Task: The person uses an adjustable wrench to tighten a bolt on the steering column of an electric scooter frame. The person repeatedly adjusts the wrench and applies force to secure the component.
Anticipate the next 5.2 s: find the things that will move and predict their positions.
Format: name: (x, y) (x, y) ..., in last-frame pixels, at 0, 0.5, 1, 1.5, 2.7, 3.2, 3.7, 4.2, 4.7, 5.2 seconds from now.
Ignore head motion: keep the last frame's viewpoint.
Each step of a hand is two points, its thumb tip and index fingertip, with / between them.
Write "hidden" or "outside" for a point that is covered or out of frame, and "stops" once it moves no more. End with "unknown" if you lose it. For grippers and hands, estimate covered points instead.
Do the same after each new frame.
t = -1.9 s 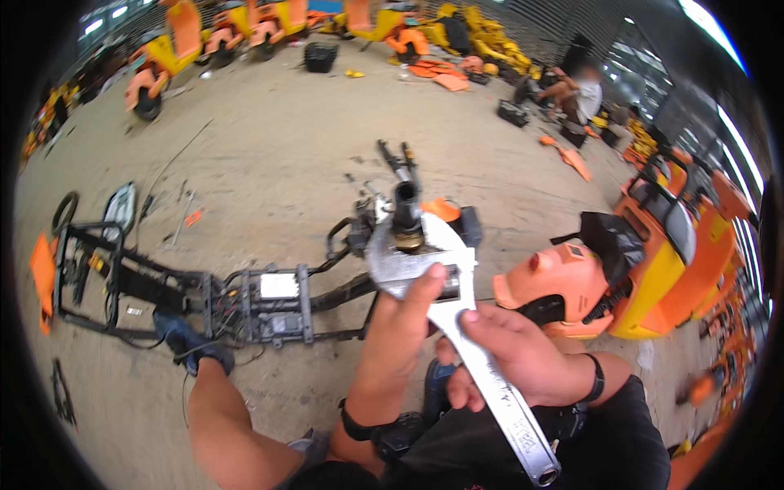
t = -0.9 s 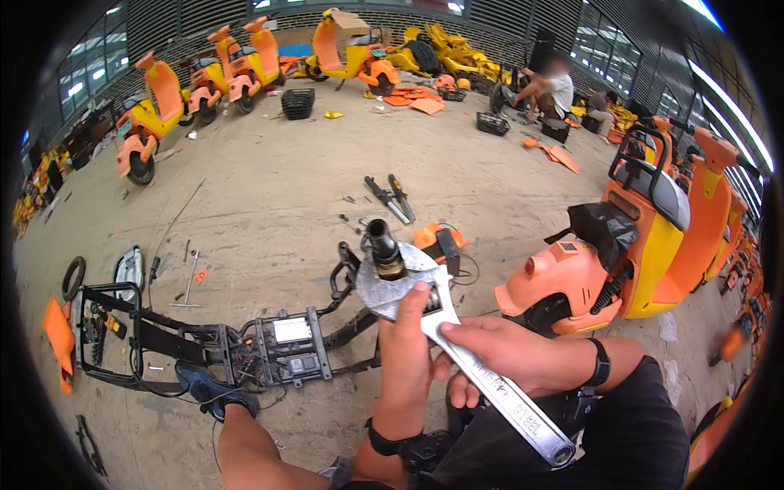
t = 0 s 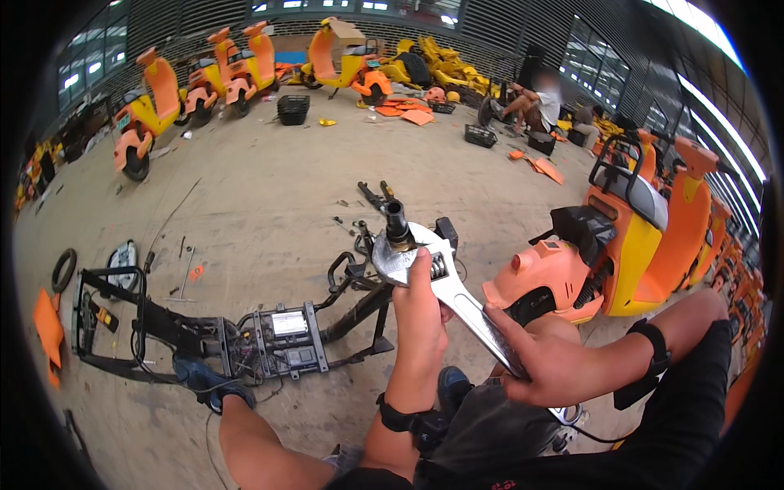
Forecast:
large silver adjustable wrench: (461, 301) (469, 297) (470, 290) (484, 281) (471, 282) (471, 283) (476, 281) (473, 276) (475, 270) (477, 268)
left hand: (422, 250)/(440, 255) (404, 249)/(431, 269) (356, 252)/(365, 262) (422, 283)/(399, 269) (425, 276)/(409, 266) (420, 277)/(411, 270) (488, 318)/(484, 304) (490, 268)/(510, 274) (490, 263)/(505, 276) (483, 261)/(507, 271)
right hand: (510, 382)/(499, 309) (521, 382)/(501, 304) (530, 383)/(500, 293) (538, 355)/(505, 276) (525, 356)/(493, 284) (519, 360)/(491, 286) (526, 358)/(495, 287) (525, 360)/(509, 289) (561, 369)/(545, 322) (555, 360)/(544, 315)

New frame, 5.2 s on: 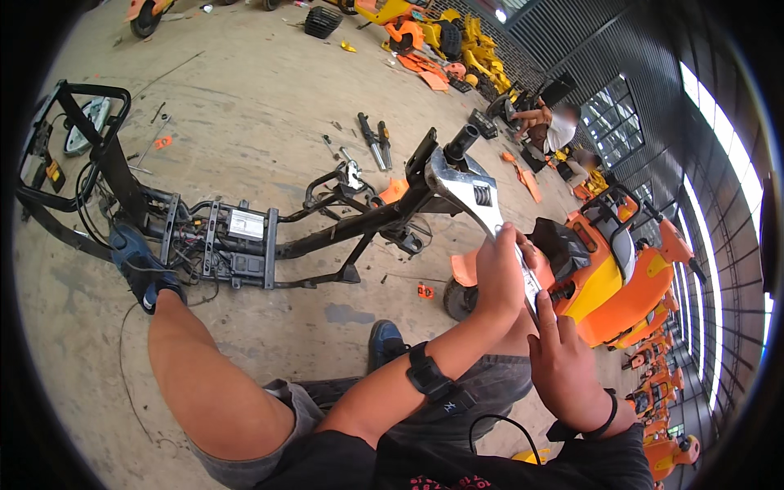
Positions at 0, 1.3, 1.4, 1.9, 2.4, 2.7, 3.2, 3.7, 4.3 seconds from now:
large silver adjustable wrench: (494, 228) (497, 238) (500, 242) (494, 242) (492, 237) (493, 235) (496, 251) (478, 257) (467, 267)
left hand: (502, 224)/(519, 243) (412, 222)/(400, 207) (410, 222)/(397, 210) (409, 224)/(399, 206) (407, 219)/(394, 210) (408, 216)/(393, 209) (409, 221)/(400, 196) (413, 226)/(409, 197) (379, 217)/(375, 196)
right hand: (536, 344)/(545, 295) (560, 350)/(550, 300) (560, 351)/(550, 302) (558, 353)/(547, 302) (557, 351)/(547, 299) (555, 345)/(552, 302) (565, 386)/(549, 386) (560, 423)/(557, 410) (569, 412)/(567, 402)

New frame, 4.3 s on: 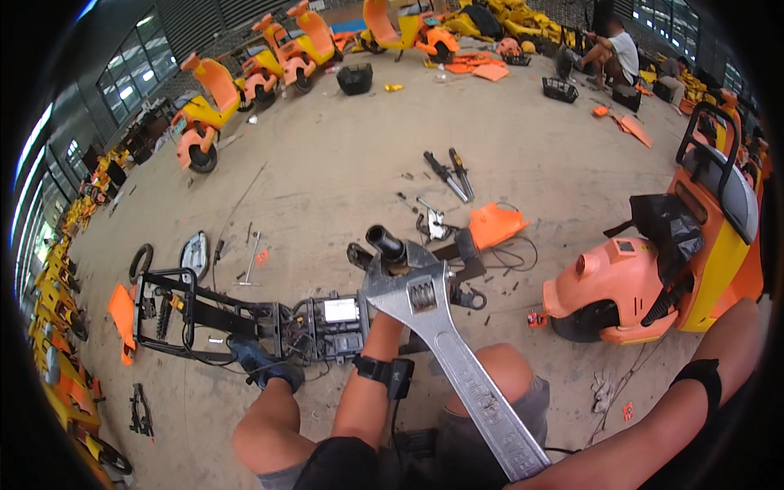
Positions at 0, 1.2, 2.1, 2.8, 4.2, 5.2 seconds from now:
large silver adjustable wrench: (456, 358) (463, 359) (479, 343) (519, 234) (373, 210) (524, 205)
black metal scooter frame: (311, 327) (303, 327) (298, 337) (282, 344) (275, 335) (275, 344)
left hand: (423, 287)/(420, 264) (418, 285)/(427, 279) (410, 298)/(403, 270) (452, 317)/(448, 280) (458, 320)/(454, 300) (456, 315)/(450, 303)
right hand: outside (587, 484)/(590, 478) (660, 450)/(655, 435) (663, 114)/(660, 140) (334, 196)/(344, 181) outside

